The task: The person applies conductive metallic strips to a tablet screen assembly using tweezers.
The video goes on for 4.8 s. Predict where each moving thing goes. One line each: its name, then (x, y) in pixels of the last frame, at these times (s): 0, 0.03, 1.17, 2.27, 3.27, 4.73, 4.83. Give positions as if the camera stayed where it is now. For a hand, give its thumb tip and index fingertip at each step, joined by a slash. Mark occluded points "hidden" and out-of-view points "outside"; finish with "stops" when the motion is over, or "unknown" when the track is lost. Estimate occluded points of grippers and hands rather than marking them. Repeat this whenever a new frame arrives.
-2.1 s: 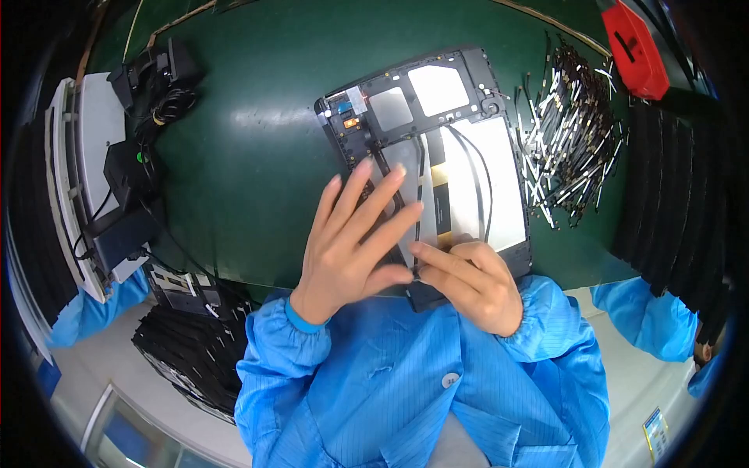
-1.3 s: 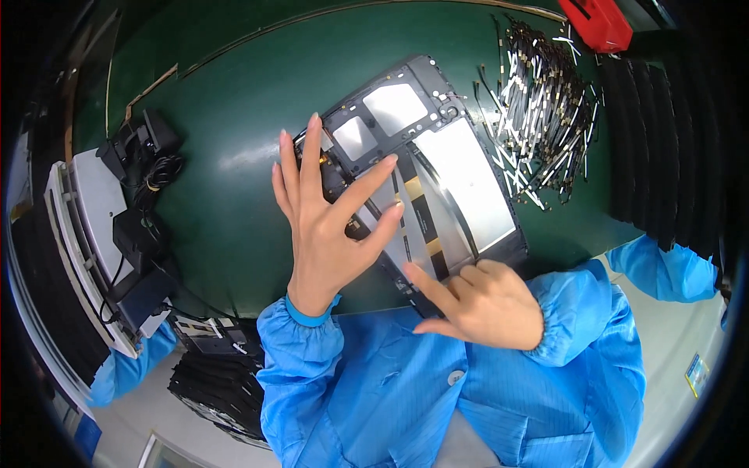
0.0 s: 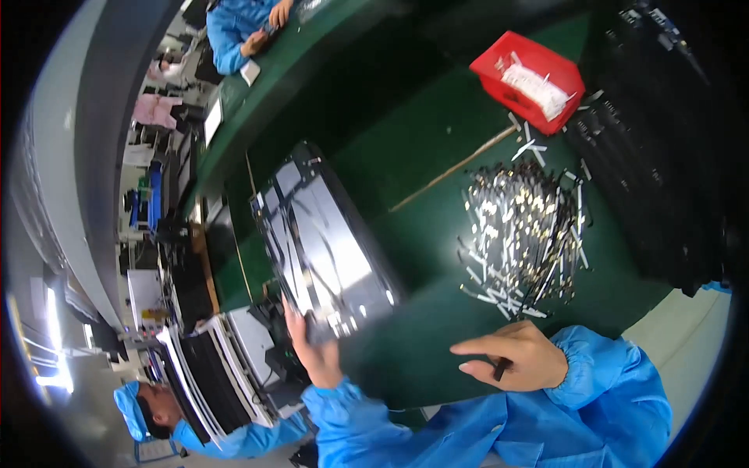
tablet screen assembly: (322, 243) (316, 225) (325, 133) stops
left hand: (303, 329)/(296, 300) (295, 297)/(287, 270) (680, 248)/(666, 159) unknown

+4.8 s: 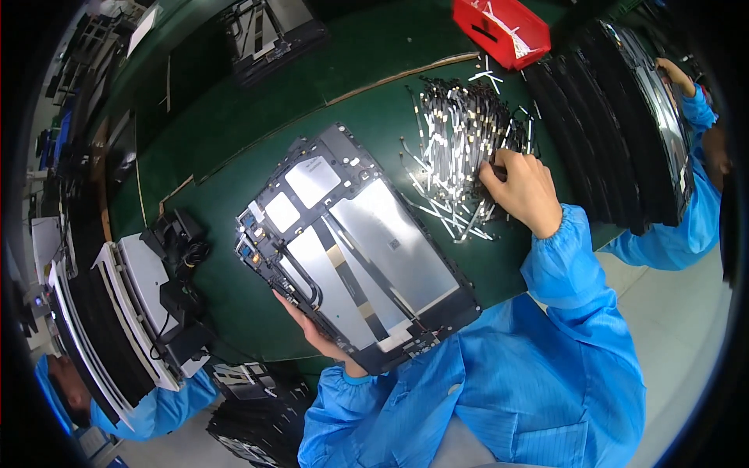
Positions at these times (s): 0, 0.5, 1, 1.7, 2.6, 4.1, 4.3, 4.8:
small stack of tablet screen assemblies: (352, 254) (350, 255) (347, 255) (278, 275) stops
thin black flex strip: hidden hidden (501, 167) (466, 324) (451, 316) (421, 289) (411, 286) (365, 272)
black tweezers: hidden hidden hidden hidden (443, 346) (410, 341) (406, 343) (379, 339)
left hand: (296, 323)/(278, 290) (294, 313)/(272, 284) (294, 307)/(284, 283) (375, 401)/(381, 363) (355, 423)/(358, 343) (364, 338)/(351, 329) (364, 339)/(350, 330) (365, 344)/(355, 341)
right hand: (490, 166)/(502, 167) (493, 167)/(499, 176) (498, 164)/(506, 176) (418, 340)/(426, 323) (399, 342)/(409, 333) (393, 338)/(383, 324) (390, 341)/(380, 327) (389, 342)/(375, 332)

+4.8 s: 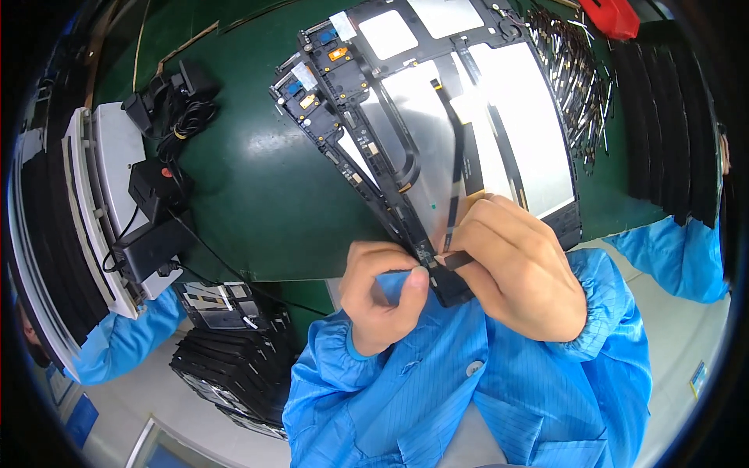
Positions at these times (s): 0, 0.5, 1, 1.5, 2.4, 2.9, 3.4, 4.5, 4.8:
thin black flex strip: (458, 161) (432, 158) (423, 159) (396, 329) (427, 316) (461, 313) (397, 348) (412, 253) (412, 250)
black tweezers: (458, 260) (454, 259) (453, 262) (430, 303) (494, 336) (498, 331) hidden hidden hidden
left hand: (420, 268)/(408, 261) (417, 255)/(407, 254) (420, 255)/(407, 253) (405, 268)/(404, 264) (427, 308)/(422, 290) (429, 274)/(427, 259) (440, 285)/(444, 278) (452, 229)/(452, 191) (452, 226)/(451, 191)
right hand: (466, 267)/(460, 248) (464, 264)/(458, 246) (457, 268)/(453, 243) (437, 304)/(432, 284) (452, 324)/(443, 304) (486, 314)/(464, 293) (648, 20)/(647, 13) (481, 274)/(469, 250) (476, 273)/(462, 249)

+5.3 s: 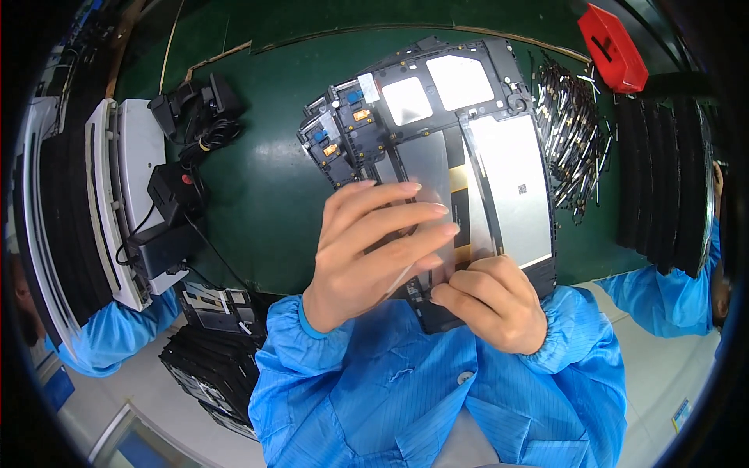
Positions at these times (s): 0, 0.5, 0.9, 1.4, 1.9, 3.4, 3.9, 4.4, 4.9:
tablet screen assembly: (456, 175) (456, 175) (456, 175) (456, 175) (456, 175) (456, 175) (441, 179) (494, 146) outside
thin black flex strip: (410, 269) (438, 236) (438, 239) (440, 212) (442, 198) (430, 207) (417, 207) hidden hidden
black tweezers: hidden hidden hidden hidden hidden hidden hidden (597, 294) (577, 262)
left hand: (440, 262)/(443, 228) (443, 227)/(455, 206) (444, 226)/(456, 206) (452, 228)/(435, 149) (425, 311)/(427, 219) (406, 193)/(364, 114) (412, 311)/(372, 260) (368, 368)/(262, 279) outside
right hand: (455, 308)/(444, 290) (455, 308)/(445, 291) (454, 305)/(443, 289) (459, 309)/(445, 288) (451, 304)/(450, 293) (435, 339)/(431, 291) (523, 264)/(540, 181) (575, 331)/(589, 202) (572, 252)/(569, 227)

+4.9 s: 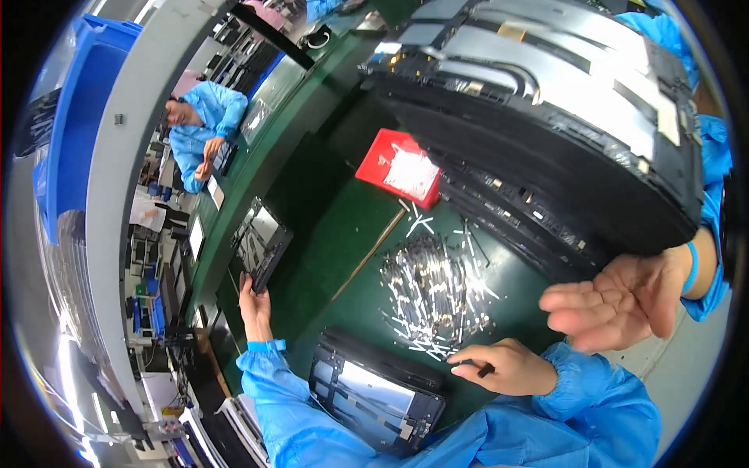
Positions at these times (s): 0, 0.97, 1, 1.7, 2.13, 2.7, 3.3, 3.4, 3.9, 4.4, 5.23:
thin black flex strip: hidden hidden hidden hidden (442, 306) (422, 378) (433, 413) (440, 429) (410, 405) (388, 391) (391, 385)
black tweezers: (483, 370) (482, 279) (483, 283) hidden hidden (461, 366) (437, 439) (432, 439) (415, 423) stops
left hand: (247, 276)/(244, 270) (336, 430)/(330, 419) (339, 436)/(331, 426) (378, 432)/(362, 424) (361, 412)/(352, 398) (373, 435)/(355, 425) (425, 454)/(438, 456) (419, 454)/(433, 459) (416, 465)/(404, 433) (408, 442)/(410, 435) (412, 427)/(405, 426)
right hand: (462, 373)/(454, 357) (472, 294)/(482, 288) (471, 295)/(482, 290) (436, 330)/(446, 324) (446, 307)/(457, 302) (429, 383)/(428, 380) (419, 451)/(412, 448) (418, 452)/(411, 448) (404, 420)/(404, 419) (416, 426)/(407, 425) (418, 424)/(409, 421)

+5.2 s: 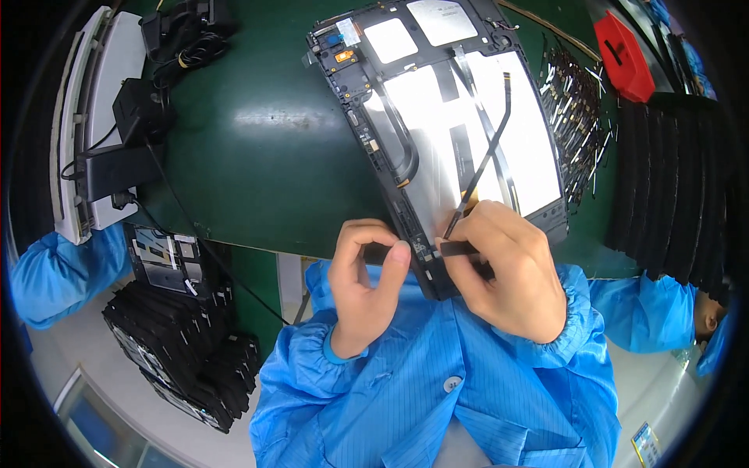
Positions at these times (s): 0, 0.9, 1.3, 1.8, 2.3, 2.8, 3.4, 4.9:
thin black flex strip: (488, 158) (449, 154) (432, 151) (390, 328) (429, 289) (417, 247) (363, 225) (439, 197)
black tweezers: (460, 249) (453, 251) (449, 254) (427, 292) (501, 306) hidden hidden hidden
left hand: (405, 248)/(393, 240) (410, 258)/(398, 248) (415, 253)/(400, 243) (402, 266)/(389, 252) (417, 299)/(414, 280) (414, 264)/(407, 263) (416, 213)/(413, 202) (434, 172)/(434, 160)
right hand: (456, 256)/(460, 241) (459, 259)/(454, 240) (457, 260)/(451, 239) (430, 296)/(425, 276) (444, 300)/(449, 280) (667, 101)/(672, 94) (477, 272)/(463, 245) (462, 271)/(447, 250)

